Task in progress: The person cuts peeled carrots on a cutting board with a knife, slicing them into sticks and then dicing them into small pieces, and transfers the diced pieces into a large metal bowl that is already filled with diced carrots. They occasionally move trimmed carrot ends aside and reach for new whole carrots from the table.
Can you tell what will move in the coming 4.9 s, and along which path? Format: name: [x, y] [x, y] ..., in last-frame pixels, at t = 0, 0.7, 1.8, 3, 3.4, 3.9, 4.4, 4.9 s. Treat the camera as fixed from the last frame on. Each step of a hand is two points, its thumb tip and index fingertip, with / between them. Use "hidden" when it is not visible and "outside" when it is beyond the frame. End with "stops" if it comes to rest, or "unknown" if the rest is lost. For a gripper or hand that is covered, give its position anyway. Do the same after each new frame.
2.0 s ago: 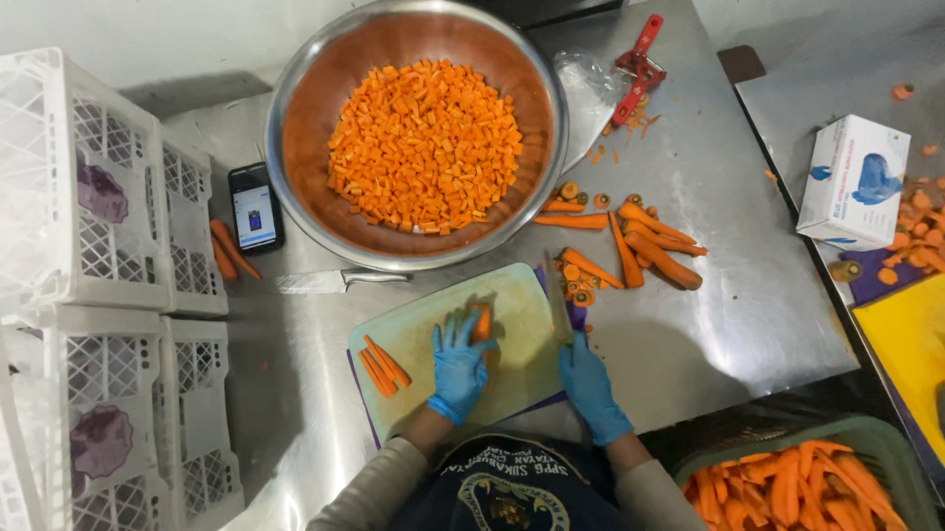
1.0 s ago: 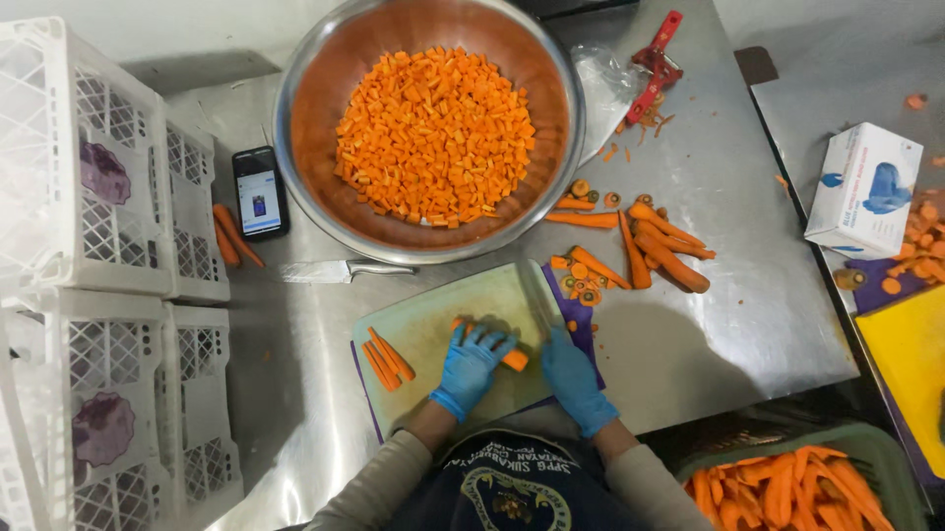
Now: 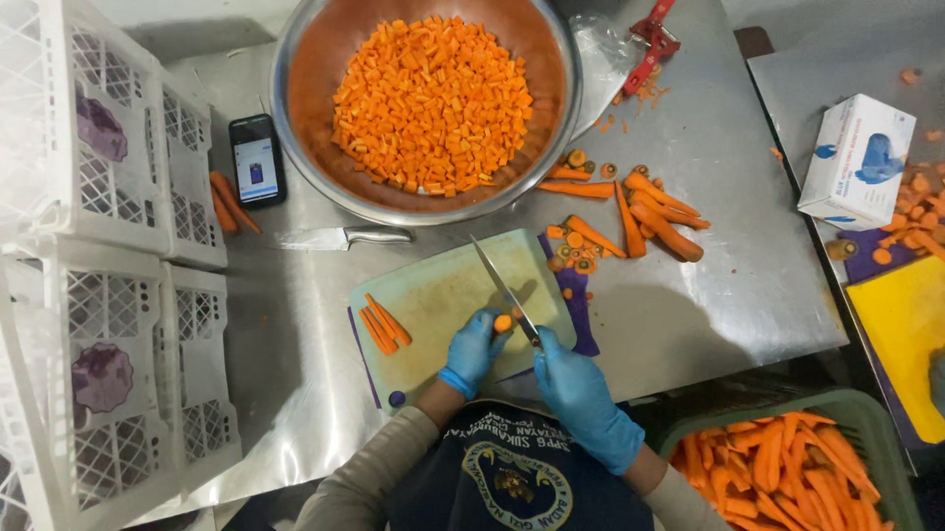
kitchen knife: [505, 292] [503, 303] [514, 318] [512, 329] [493, 320] [511, 289] [483, 296] [492, 292]
thick peeled carrot: [502, 324] [500, 325] [503, 325] [508, 329] [501, 331] [483, 310] [484, 315] [491, 316]
left hand: [510, 332]/[499, 314] [501, 333]/[489, 305] [519, 312]/[527, 279] [506, 321]/[517, 295] [508, 348]/[506, 314] [484, 296]/[464, 265] [491, 328]/[465, 282] [497, 330]/[471, 283]
right hand: [538, 356]/[540, 326] [540, 373]/[537, 335] [537, 360]/[533, 328] [528, 365]/[527, 338] [518, 353]/[517, 340] [527, 328]/[533, 318] [520, 359]/[505, 315] [527, 344]/[508, 305]

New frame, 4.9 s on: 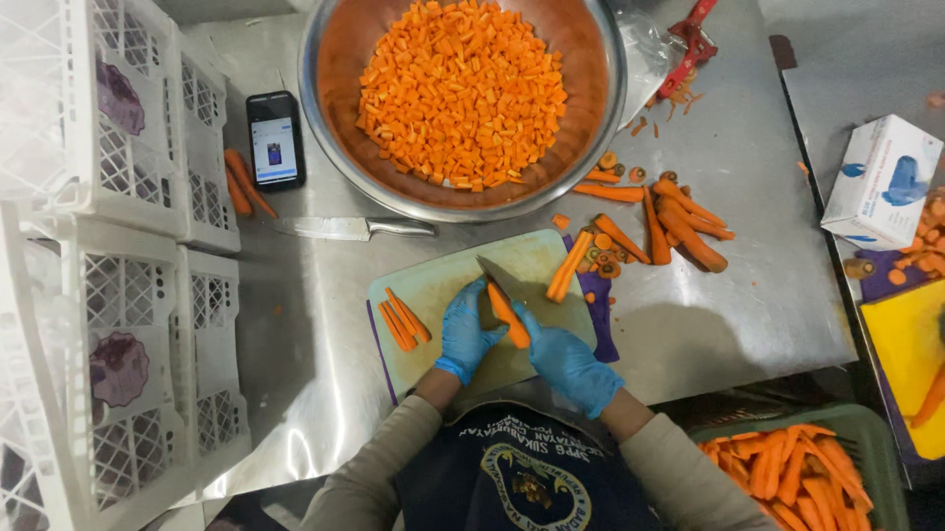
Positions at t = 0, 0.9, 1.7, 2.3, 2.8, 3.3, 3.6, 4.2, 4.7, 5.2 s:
kitchen knife: [503, 289] [497, 297] [549, 289] [598, 281] [521, 286] [508, 289] [512, 292] [509, 291] stops
thick peeled carrot: [508, 316] [499, 305] [506, 312] [431, 305] stops
lengthwise carrot half: [569, 265] [569, 265] [569, 265] [569, 257] [506, 307] [510, 314] [515, 315] [512, 313] [510, 313] [505, 309]
left hand: [506, 327]/[483, 278] [508, 335]/[485, 274] [494, 338]/[513, 308] [553, 306]/[546, 279] [509, 343]/[477, 293] [512, 353]/[497, 295] [520, 355]/[502, 296] [518, 352]/[504, 297] [515, 351]/[498, 295] [511, 347]/[494, 290]
right hand: [536, 343]/[519, 303] [529, 356]/[519, 317] [562, 345]/[569, 307] [589, 333]/[614, 298] [534, 338]/[536, 300] [533, 352]/[527, 308] [543, 351]/[535, 303] [539, 354]/[531, 308] [529, 357]/[526, 309] [520, 353]/[518, 311]

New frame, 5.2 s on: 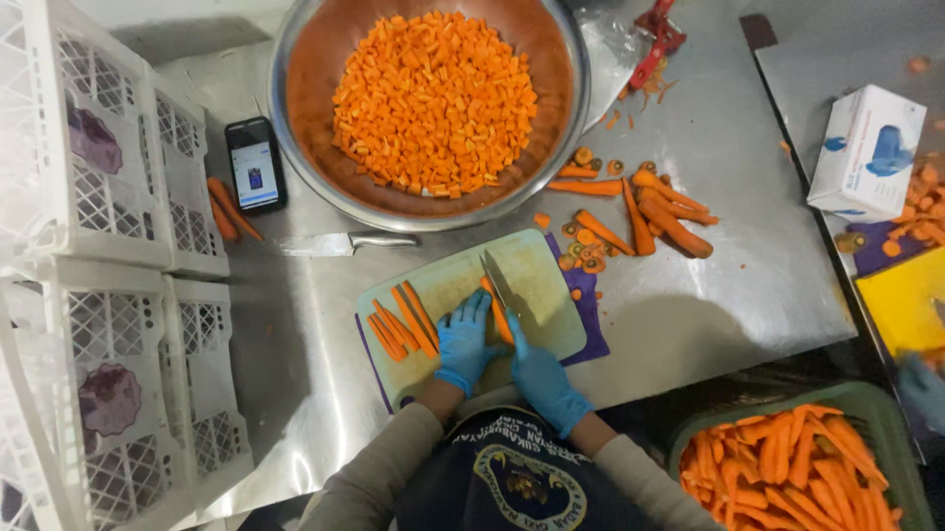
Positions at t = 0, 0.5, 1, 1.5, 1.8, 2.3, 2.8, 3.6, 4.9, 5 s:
kitchen knife: [498, 292] [496, 311] [491, 311] [504, 315] [579, 294] [526, 305] [511, 314] [565, 286] [547, 273] [541, 281]
lengthwise carrot half: [498, 311] [498, 325] [495, 321] [498, 330] [492, 312] [417, 313] [421, 309] [427, 304] stops
short peeled carrot: [577, 173] [577, 173] [577, 173] [577, 173] [577, 173] [577, 173] [558, 213] [528, 274] [512, 316] [512, 319]
left hand: [510, 348]/[488, 293] [500, 289]/[509, 252] [494, 286]/[502, 251] [503, 284]/[504, 242] [483, 338]/[507, 324] [448, 316]/[461, 300] [564, 147]/[563, 147] [521, 280]/[520, 261] [516, 323]/[517, 304] [511, 325]/[510, 307]
right hand: [519, 353]/[514, 312] [514, 362]/[507, 317] [507, 359]/[500, 313] [514, 342]/[522, 306] [574, 338]/[592, 308] [541, 353]/[544, 322] [520, 339]/[521, 310] [566, 330]/[574, 307] [558, 321]/[562, 304] [557, 332]/[559, 312]

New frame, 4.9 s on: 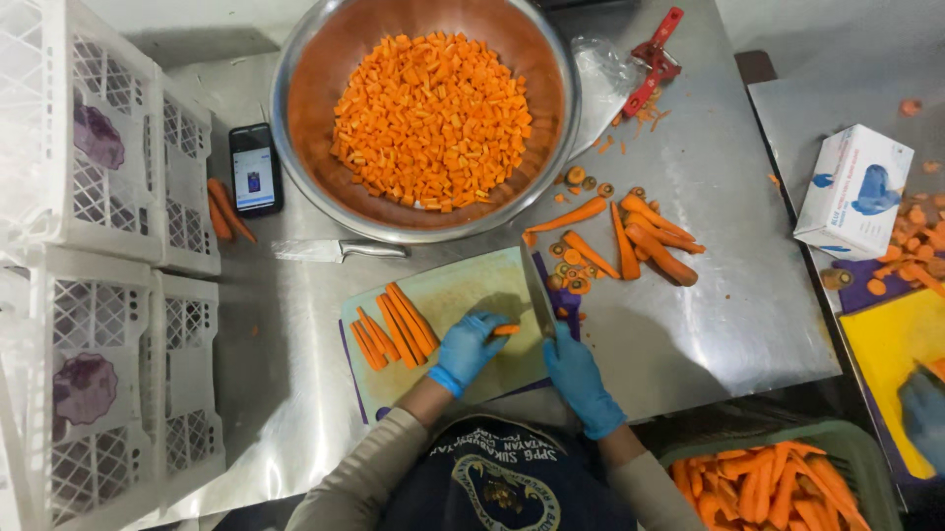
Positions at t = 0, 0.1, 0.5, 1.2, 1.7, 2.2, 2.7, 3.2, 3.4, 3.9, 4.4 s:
kitchen knife: [537, 292] [530, 300] [498, 307] [489, 301] [485, 300] [484, 300] [490, 313] [486, 306] [503, 298] stops
short peeled carrot: [495, 332] [496, 335] [489, 322] [483, 315] [487, 316] [488, 320] [491, 329] [488, 334] [485, 329] [502, 322] [501, 322]
left hand: [503, 340]/[505, 320] [498, 342]/[498, 324] [495, 333]/[492, 314] [491, 324]/[463, 285] [493, 328]/[470, 289] [492, 336]/[476, 299] [477, 320]/[482, 274] [478, 325]/[477, 276] [477, 337]/[474, 293] [505, 337]/[493, 301] [503, 341]/[490, 303]
right hand: [545, 341]/[550, 323] [543, 351]/[547, 332] [525, 364]/[528, 341] [517, 363]/[513, 328] [515, 363]/[509, 326] [512, 365]/[510, 325] [514, 367]/[506, 325] [506, 358]/[500, 319] [520, 345]/[521, 308] [527, 361]/[526, 334] [529, 371]/[528, 358]

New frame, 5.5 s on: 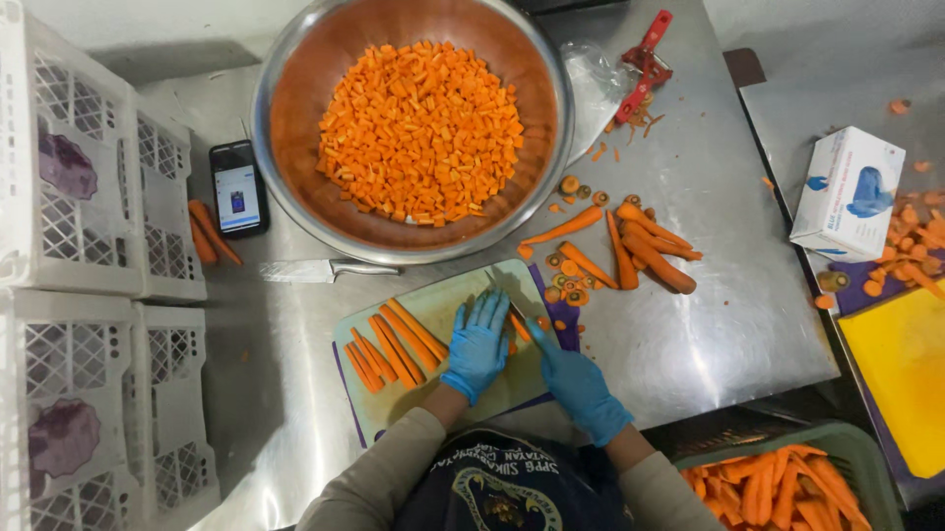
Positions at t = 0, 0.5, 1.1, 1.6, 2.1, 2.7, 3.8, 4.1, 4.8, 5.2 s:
kitchen knife: [511, 302] [515, 308] [511, 305] [531, 299] [571, 310] [551, 302] [506, 308] [499, 303] [570, 282] [522, 305]
short peeled carrot: [509, 341] [509, 341] [509, 341] [505, 338] [445, 312] [422, 325] stops
long tapered peeled carrot: [567, 226] [567, 226] [567, 226] [567, 226] [567, 226] [569, 225] [489, 352] [485, 345] [525, 349] [505, 346]
left hand: [507, 338]/[503, 296] [494, 323]/[489, 280] [489, 324]/[491, 285] [505, 352]/[512, 297] [464, 334]/[478, 310] [547, 246]/[548, 229] [495, 344]/[501, 327] [491, 335]/[494, 323] [503, 381]/[514, 358] [486, 365]/[487, 351]
right hand: [545, 360]/[535, 326] [551, 352]/[539, 319] [549, 353]/[532, 317] [553, 352]/[555, 313] [579, 363]/[592, 321] [559, 360]/[563, 322] [534, 366]/[534, 344] [518, 344]/[521, 325] [575, 330]/[581, 322] [545, 350]/[549, 338]

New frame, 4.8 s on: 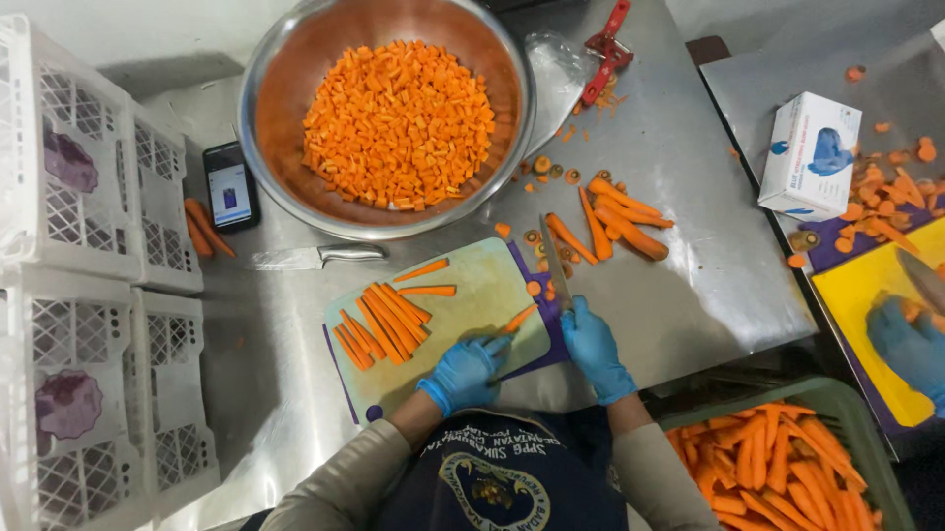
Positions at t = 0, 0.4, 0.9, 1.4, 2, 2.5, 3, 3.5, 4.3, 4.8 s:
kitchen knife: [555, 265] [511, 291] [547, 271] [521, 298] [492, 303] [504, 293] [494, 303] [493, 303] [489, 303] [485, 295]
long tapered peeled carrot: [511, 324] [493, 327] [487, 310] [494, 298] [498, 319] [493, 322] [495, 324] [497, 323] stops
left hand: [495, 364]/[505, 341] [479, 351]/[480, 337] [503, 324]/[495, 303] [511, 327]/[485, 289] [496, 336]/[489, 324] [498, 334]/[493, 316] [496, 335]/[486, 317] [502, 324]/[497, 319] [503, 331]/[497, 324] [504, 338]/[500, 317]
right hand: [563, 311]/[569, 304] [536, 333]/[539, 322] [554, 322]/[559, 306] [535, 345]/[540, 325] [527, 349]/[526, 335] [522, 336]/[525, 322] [522, 359]/[525, 339] [524, 359]/[526, 341] [522, 358]/[522, 343] [502, 349]/[502, 336]

